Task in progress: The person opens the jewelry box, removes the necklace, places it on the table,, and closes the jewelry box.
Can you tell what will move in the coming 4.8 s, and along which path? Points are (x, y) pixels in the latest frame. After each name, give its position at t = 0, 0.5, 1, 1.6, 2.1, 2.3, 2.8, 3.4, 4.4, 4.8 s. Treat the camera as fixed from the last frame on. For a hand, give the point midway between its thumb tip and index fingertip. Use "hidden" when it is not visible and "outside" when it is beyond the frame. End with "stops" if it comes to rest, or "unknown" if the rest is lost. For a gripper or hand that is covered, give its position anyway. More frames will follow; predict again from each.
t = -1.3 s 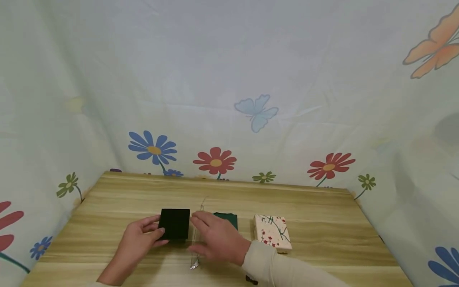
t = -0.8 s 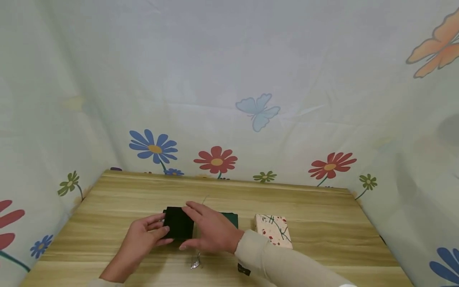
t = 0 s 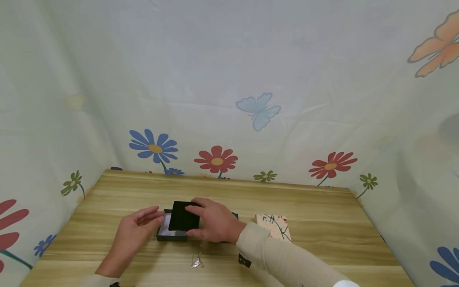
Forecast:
black foam insert: (184, 216) (190, 211) (190, 213) (187, 215) (183, 220) (182, 221) (179, 222) (176, 223) stops
dark green jewelry box base: (171, 227) (172, 228) (173, 227) (172, 226) (171, 229) (172, 233) (172, 235) (172, 236) stops
left hand: (160, 210) (165, 214) (170, 219) (169, 218) (168, 219) (168, 219) (168, 219) (168, 220) stops
right hand: (183, 218) (189, 215) (189, 216) (185, 218) (180, 223) (179, 225) (176, 227) (172, 228) stops

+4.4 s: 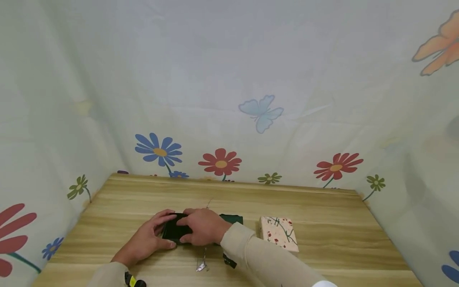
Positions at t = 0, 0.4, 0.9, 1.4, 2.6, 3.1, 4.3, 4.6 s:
right hand: (175, 231) (175, 229) (178, 227) (179, 228) (178, 227) (179, 223) (189, 224) (195, 223)

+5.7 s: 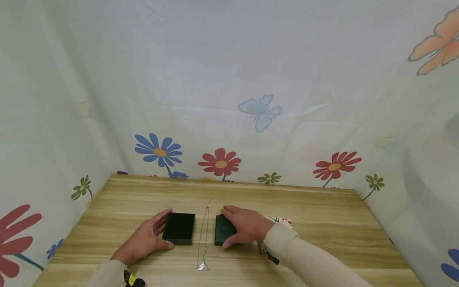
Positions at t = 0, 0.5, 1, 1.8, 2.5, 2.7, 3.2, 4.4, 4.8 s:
green box lid with gold lettering: (226, 230) (226, 227) (229, 224) (230, 227) (224, 225) (221, 224) (215, 221) (194, 219) (187, 219)
right hand: (218, 225) (226, 226) (231, 228) (231, 227) (227, 224) (225, 223) (218, 220) (199, 217) (193, 217)

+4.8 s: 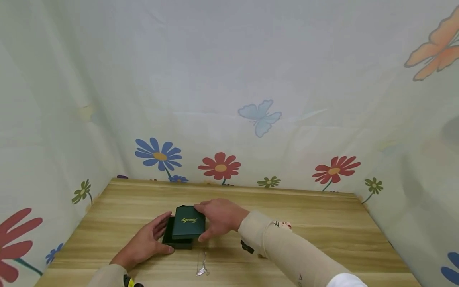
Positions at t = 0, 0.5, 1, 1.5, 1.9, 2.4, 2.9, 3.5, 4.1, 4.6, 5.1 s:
green box lid with gold lettering: (189, 222) (184, 223) (180, 226) (177, 227) (175, 227) (176, 227) (175, 228) (175, 229) (176, 231) (177, 232) (180, 232)
right hand: (193, 221) (188, 223) (184, 225) (182, 227) (181, 227) (180, 228) (181, 229) (182, 228) (183, 230) stops

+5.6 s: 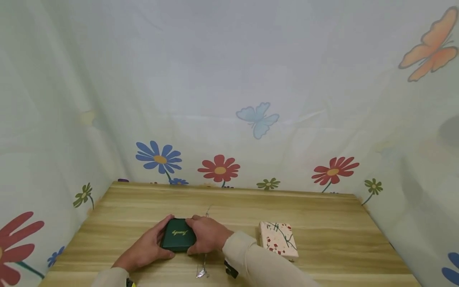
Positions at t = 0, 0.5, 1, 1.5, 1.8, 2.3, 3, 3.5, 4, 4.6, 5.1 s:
green box lid with gold lettering: (179, 234) (179, 234) (189, 234) stops
left hand: (172, 230) (171, 230) (179, 222) (187, 222) (196, 224) (209, 222) (226, 229) (241, 235) (248, 237) (254, 238) (258, 236)
right hand: (183, 234) (181, 234) (187, 230) (200, 226) (208, 225) (222, 223) (240, 225) (249, 228) (254, 230) (262, 236) (263, 238)

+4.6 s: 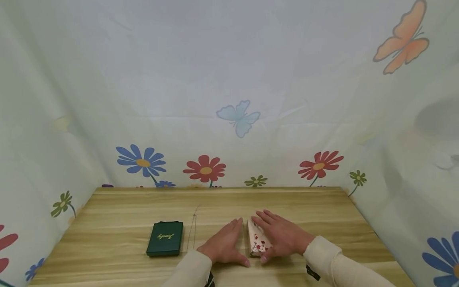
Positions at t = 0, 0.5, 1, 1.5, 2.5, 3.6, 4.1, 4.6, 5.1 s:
cream floral gift box: (259, 239) (260, 240) (264, 237) (264, 239) (262, 235) (260, 237) (257, 238) (255, 243) (245, 241)
left hand: (242, 237) (246, 234) (247, 234) (245, 234) (244, 229) (245, 222) (244, 217) (240, 215) (237, 216)
right hand: (250, 235) (250, 237) (258, 236) (259, 235) (260, 231) (258, 225) (257, 221) (253, 219) (251, 218)

